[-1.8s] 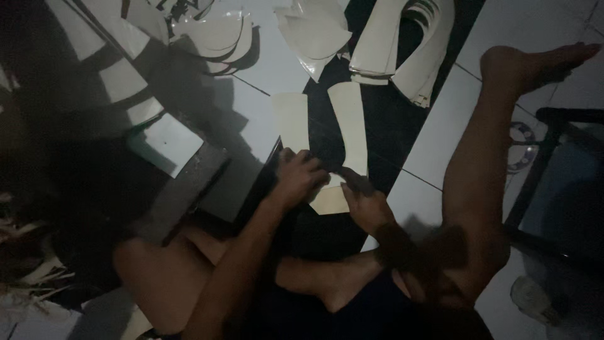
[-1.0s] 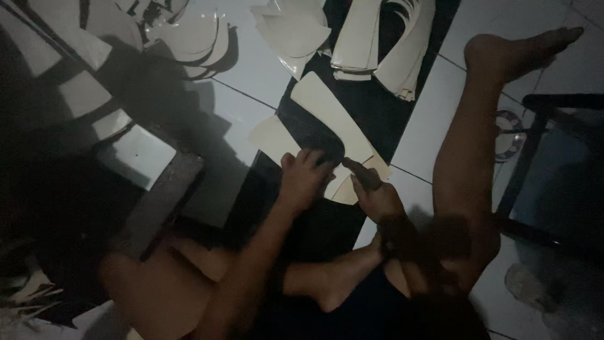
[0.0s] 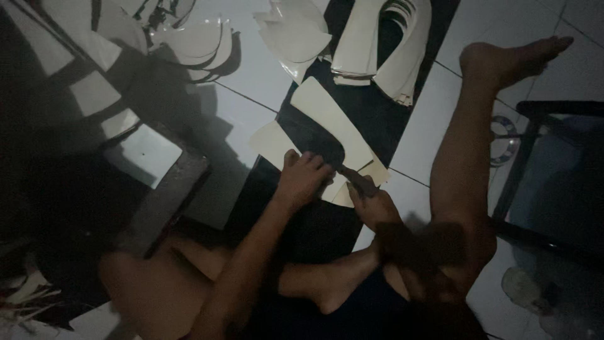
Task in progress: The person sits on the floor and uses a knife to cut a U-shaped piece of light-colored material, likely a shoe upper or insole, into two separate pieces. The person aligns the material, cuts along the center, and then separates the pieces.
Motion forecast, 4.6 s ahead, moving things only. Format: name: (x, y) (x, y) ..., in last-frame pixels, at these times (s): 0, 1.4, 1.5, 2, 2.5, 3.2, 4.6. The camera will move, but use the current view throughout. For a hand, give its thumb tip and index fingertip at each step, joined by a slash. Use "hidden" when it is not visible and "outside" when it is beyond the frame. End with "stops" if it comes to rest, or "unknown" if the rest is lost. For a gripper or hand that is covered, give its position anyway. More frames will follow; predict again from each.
small dark hammer: (359, 181) (352, 179) (356, 182) (350, 182) (356, 180) (343, 181) (369, 178)
left hand: (327, 181)/(328, 172) (317, 182)/(324, 177) (318, 185)/(323, 179) (316, 183)/(319, 173) (316, 181)/(320, 176) (311, 180)/(316, 171) (316, 178)/(312, 170)
right hand: (419, 100)/(458, 81) (344, 187)/(342, 169) (344, 187)/(342, 170) (339, 187)/(342, 182) (340, 184)/(342, 172) (333, 184)/(335, 173) (358, 184)/(360, 173)

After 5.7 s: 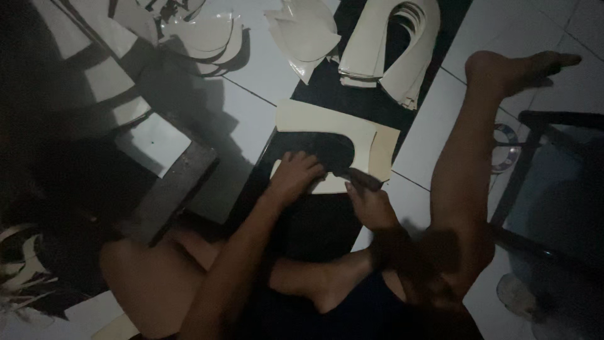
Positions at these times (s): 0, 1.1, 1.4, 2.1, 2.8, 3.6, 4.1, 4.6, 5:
small dark hammer: (362, 179) (359, 181) (346, 183) (347, 178) (332, 180) (321, 179) (327, 172) (322, 169) (314, 175)
left hand: (314, 179)/(320, 174) (309, 180)/(316, 176) (314, 180)/(316, 170) (309, 179)/(307, 169) (299, 178)/(293, 168) (293, 175)/(292, 163) (288, 173)/(291, 170) (291, 170)/(288, 160) (294, 169)/(287, 159)
right hand: (348, 185)/(351, 178) (342, 182)/(343, 168) (338, 186)/(340, 177) (331, 181)/(328, 173) (325, 184)/(328, 180) (315, 185)/(320, 178) (317, 179)/(321, 177) (310, 178)/(312, 173) (306, 181)/(308, 172)

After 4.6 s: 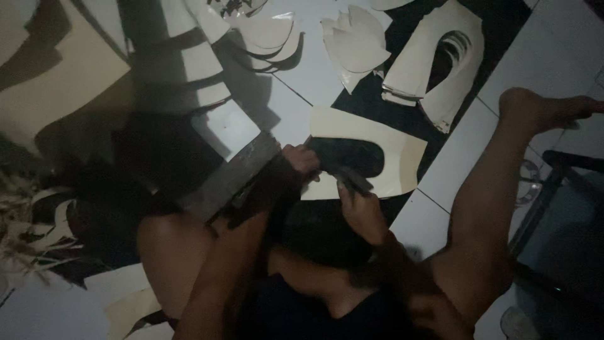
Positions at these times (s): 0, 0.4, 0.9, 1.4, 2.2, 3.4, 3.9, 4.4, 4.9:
cream U-shaped shoe upper: (394, 162) (393, 162) (394, 164) (392, 163) (388, 164) (380, 161) (406, 159) (385, 193) (364, 184)
small dark hammer: (352, 179) (343, 185) (344, 185) (336, 182) (320, 181) (425, 193) (453, 199) stops
left hand: (314, 177)/(312, 168) (316, 177)/(312, 166) (313, 180)/(308, 167) (315, 183)/(306, 170) (309, 179)/(294, 167) (335, 176)/(335, 173) (352, 181)/(350, 170) (381, 218)/(382, 205) (347, 182)/(356, 169)
right hand: (337, 187)/(337, 183) (333, 189)/(334, 181) (331, 192)/(332, 188) (325, 189)/(330, 188) (316, 190)/(318, 182) (417, 199)/(425, 201) (409, 176)/(398, 170) (396, 216)/(392, 196) (374, 179)/(371, 170)

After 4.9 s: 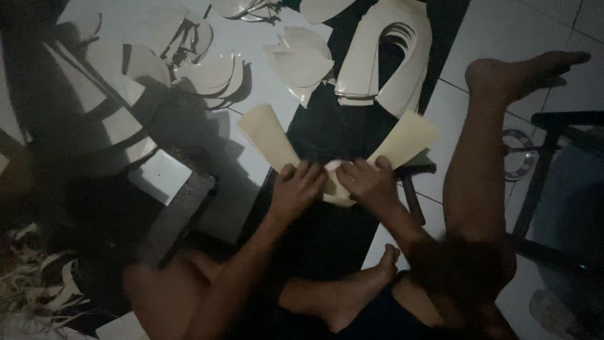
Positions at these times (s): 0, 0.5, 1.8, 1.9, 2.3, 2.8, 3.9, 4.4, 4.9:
cream U-shaped shoe upper: (337, 183) (333, 171) (317, 180) (310, 178) (291, 177) (287, 182) (287, 186) (286, 186) (271, 192)
left hand: (320, 185)/(325, 171) (320, 188)/(306, 192) (295, 174)/(294, 178) (290, 182)/(287, 185) (321, 184)/(317, 183) (318, 183)/(322, 176) (330, 184)/(319, 178) (326, 176)/(319, 178) (312, 183)/(306, 184)
right hand: (348, 176)/(341, 168) (352, 186)/(360, 189) (336, 197)/(339, 186) (336, 200)/(336, 190) (337, 200)/(333, 190) (352, 188)/(353, 184) (363, 187)/(367, 169) (358, 191)/(351, 185) (347, 192)/(340, 188)

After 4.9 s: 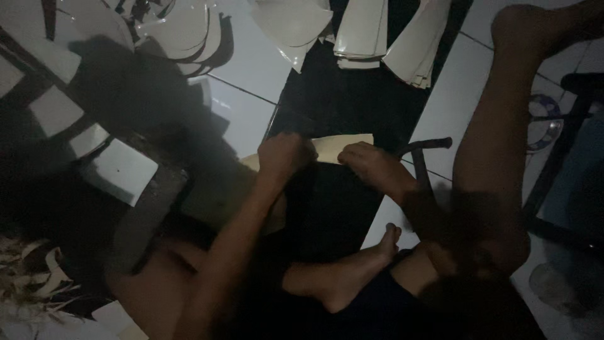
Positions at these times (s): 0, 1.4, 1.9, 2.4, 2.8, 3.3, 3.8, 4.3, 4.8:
cream U-shaped shoe upper: (264, 164) (287, 153) (292, 153) (301, 147) (319, 138) (316, 139) (296, 145) (319, 135) (334, 142)
left hand: (311, 153)/(304, 153) (287, 162)/(269, 148) (284, 155)/(277, 146) (282, 153)/(269, 149) (321, 158)/(298, 109) (318, 149)/(296, 129) (303, 180)/(252, 156) (292, 176)/(284, 163) (311, 152)/(300, 146)
right hand: (350, 165)/(342, 160) (323, 152)/(325, 129) (340, 155)/(344, 130) (368, 164)/(379, 170) (352, 173)/(355, 163) (337, 165)/(337, 159) (318, 152)/(330, 124) (347, 145)/(343, 151) (340, 160)/(360, 143)

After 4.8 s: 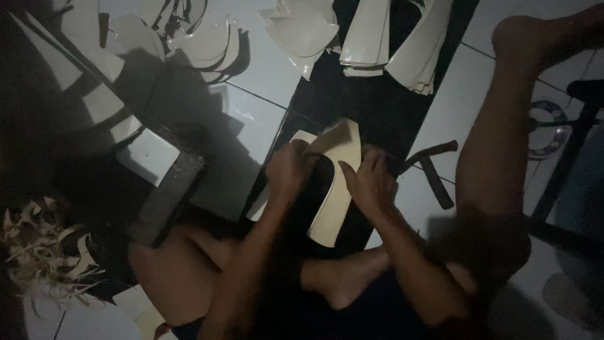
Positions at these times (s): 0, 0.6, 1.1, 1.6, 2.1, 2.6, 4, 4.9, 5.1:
cream U-shaped shoe upper: (338, 147) (327, 136) (345, 168) (343, 178) (343, 178) (342, 181) (345, 175) (357, 177) (361, 177)
left hand: (316, 156)/(307, 151) (314, 149)/(303, 153) (312, 160)/(316, 154) (317, 149)/(314, 146) (296, 145)/(297, 129) (287, 149)/(281, 131) (267, 150)/(253, 130) (311, 170)/(315, 145) (308, 164)/(311, 137)
right hand: (344, 164)/(363, 148) (335, 155)/(329, 151) (347, 165)/(346, 157) (340, 171)/(344, 168) (332, 161)/(334, 156) (316, 156)/(315, 152) (269, 153)/(266, 153) (329, 178)/(330, 155) (320, 166)/(319, 141)

